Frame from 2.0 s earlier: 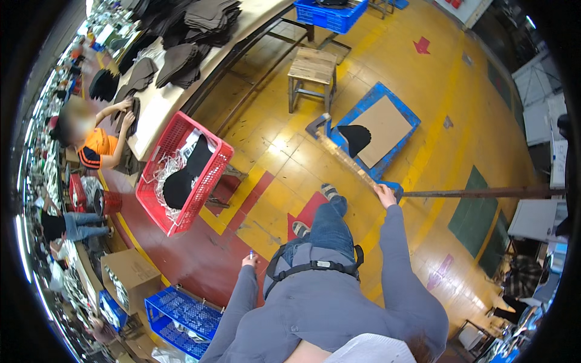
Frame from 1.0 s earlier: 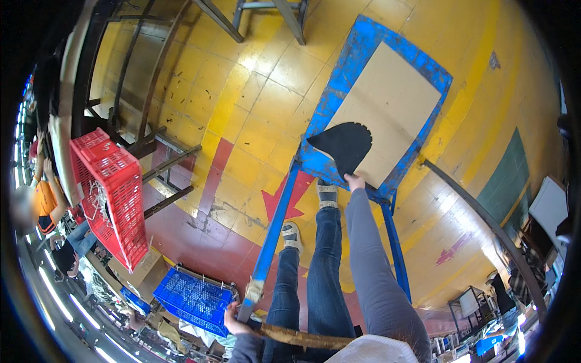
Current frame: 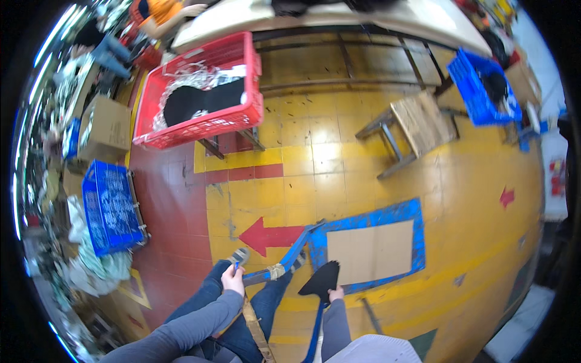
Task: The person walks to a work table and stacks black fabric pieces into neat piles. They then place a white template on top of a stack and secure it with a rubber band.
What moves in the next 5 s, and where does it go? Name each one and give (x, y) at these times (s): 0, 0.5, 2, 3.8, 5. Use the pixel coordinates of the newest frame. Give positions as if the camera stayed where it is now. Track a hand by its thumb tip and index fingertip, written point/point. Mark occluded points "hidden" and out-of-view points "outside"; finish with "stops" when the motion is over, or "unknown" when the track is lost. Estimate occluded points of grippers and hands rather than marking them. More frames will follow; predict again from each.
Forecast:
single black fabric piece: (322, 280) (357, 232) (77, 36) outside outside
blue ballpoint pen: (236, 267) (219, 259) hidden (173, 9) outside
left hand: (239, 269)/(242, 271) (218, 263)/(220, 261) (118, 172)/(120, 174) (175, 8)/(175, 10) outside
right hand: (328, 292)/(334, 287) (367, 255)/(385, 244) (78, 52)/(76, 46) outside outside

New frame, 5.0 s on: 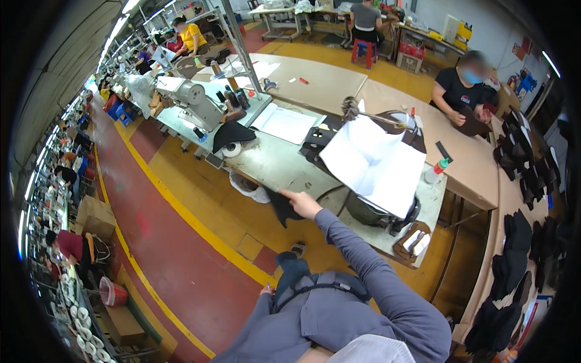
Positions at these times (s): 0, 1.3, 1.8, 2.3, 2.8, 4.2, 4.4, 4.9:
single black fabric piece: (284, 206) (304, 180) stops
pink notebook: (372, 165) (391, 186) (391, 199) (377, 217) (366, 224) outside outside outside
blue ballpoint pen: (269, 287) (351, 186) (346, 189) (321, 181) (296, 174) outside hidden hidden
left hand: (273, 285)/(273, 286) (354, 187)/(362, 165) (350, 189)/(349, 188) (330, 227)/(348, 221) (303, 184)/(311, 181) outside unknown
right hand: (294, 203)/(284, 190) (418, 229)/(411, 223) (387, 241)/(395, 236) (377, 247)/(365, 234) (343, 245)/(354, 238) outside outside outside

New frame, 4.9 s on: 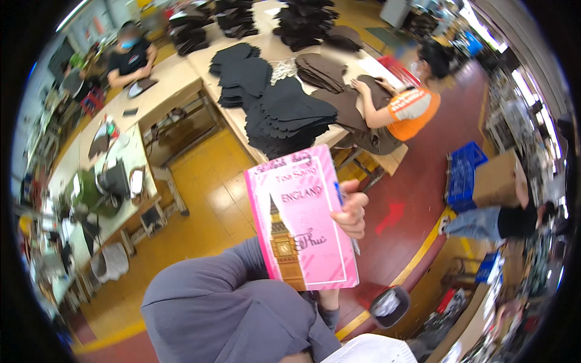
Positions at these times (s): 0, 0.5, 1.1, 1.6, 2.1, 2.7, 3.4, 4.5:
pink notebook: (301, 221) (224, 250) (148, 223) (145, 196) (148, 147) (148, 172) (149, 168) hidden
blue ballpoint pen: (346, 216) (214, 211) (127, 192) (126, 149) (160, 177) hidden hidden hidden
left hand: (358, 186)/(340, 213) (180, 198)/(202, 224) (104, 193)/(120, 207) (109, 160)/(120, 145) (140, 184)/(143, 181) (141, 179)/(134, 175) (146, 178)/(135, 173) (217, 96)/(221, 92)
right hand: (310, 282)/(322, 264) (292, 247)/(290, 250) (204, 206)/(204, 204) (167, 176)/(168, 163) (157, 129)/(157, 124) (159, 164)/(167, 158) (162, 160)/(167, 157) (280, 87)/(293, 90)

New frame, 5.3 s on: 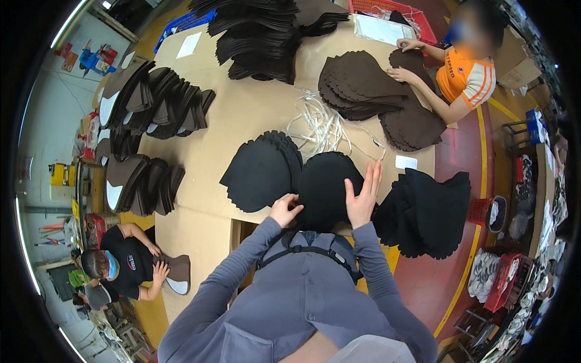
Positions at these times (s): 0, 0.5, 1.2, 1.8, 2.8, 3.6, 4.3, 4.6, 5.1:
tall stack of black fabric pieces: (261, 172) (261, 172) (261, 172) (261, 172) (276, 177) (260, 178) (261, 165) (259, 178) (250, 177)
left hand: (301, 207)/(297, 198) (278, 180)/(270, 162) (271, 175)/(266, 158) (273, 169)/(262, 153) (252, 167)/(237, 157) (249, 191)/(223, 186) (257, 178)/(246, 167) (260, 186)/(247, 174) (258, 186)/(242, 165)
right hand: (348, 182)/(369, 165) (313, 195)/(316, 179) (314, 188)/(321, 171) (316, 180)/(325, 165) (296, 163)/(315, 144) (268, 186)/(279, 161) (292, 171)/(301, 133) (304, 160)/(321, 141) (252, 198)/(249, 164)

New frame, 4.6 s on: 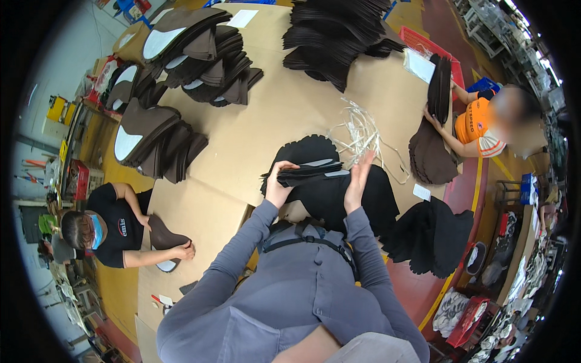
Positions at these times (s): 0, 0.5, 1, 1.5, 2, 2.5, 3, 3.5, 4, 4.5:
tall stack of black fabric pieces: (306, 172) (299, 169) (320, 166) (308, 163) (305, 173) (303, 177) (296, 188) (300, 170) (291, 169) (279, 152)
left hand: (298, 180)/(290, 164) (300, 179)/(289, 154) (284, 179)/(283, 150) (296, 174)/(293, 147) (301, 166)/(296, 153) (293, 184)/(286, 162) (281, 207)/(280, 177) (284, 190)/(281, 146) (279, 179)/(256, 156) (263, 182)/(270, 165)
right hand: (356, 166)/(372, 153) (295, 190)/(304, 155) (339, 179)/(352, 155) (320, 169)/(328, 144) (320, 173)/(327, 165) (314, 185)/(328, 168) (305, 207)/(316, 175) (315, 193)/(329, 149) (303, 190)/(307, 159) (320, 177)/(338, 142)

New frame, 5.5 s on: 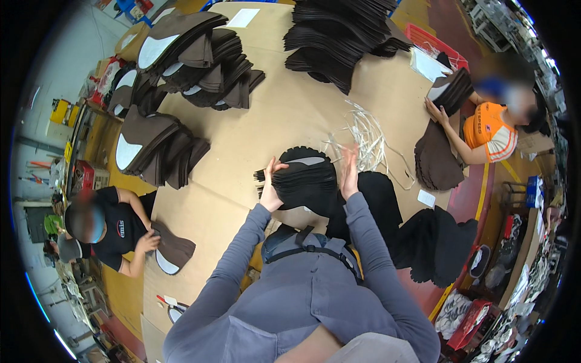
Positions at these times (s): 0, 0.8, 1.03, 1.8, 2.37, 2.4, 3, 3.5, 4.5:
tall stack of black fabric pieces: (302, 182) (303, 180) (310, 189) (283, 202) (229, 222) (226, 218) (280, 175) (325, 205) (312, 184)
left hand: (297, 187)/(275, 157) (306, 197)/(303, 175) (300, 186)/(289, 168) (269, 188)/(288, 179) (231, 199)/(239, 185) (228, 197)/(235, 183) (252, 209)/(244, 164) (305, 216)/(275, 158) (340, 235)/(307, 184)
right hand: (343, 155)/(337, 144) (327, 166)/(321, 159) (342, 170)/(327, 166) (320, 215)/(323, 191) (334, 170)/(347, 150) (331, 171)/(349, 151) (341, 236)/(341, 161) (388, 175)/(373, 145) (330, 187)/(357, 179)

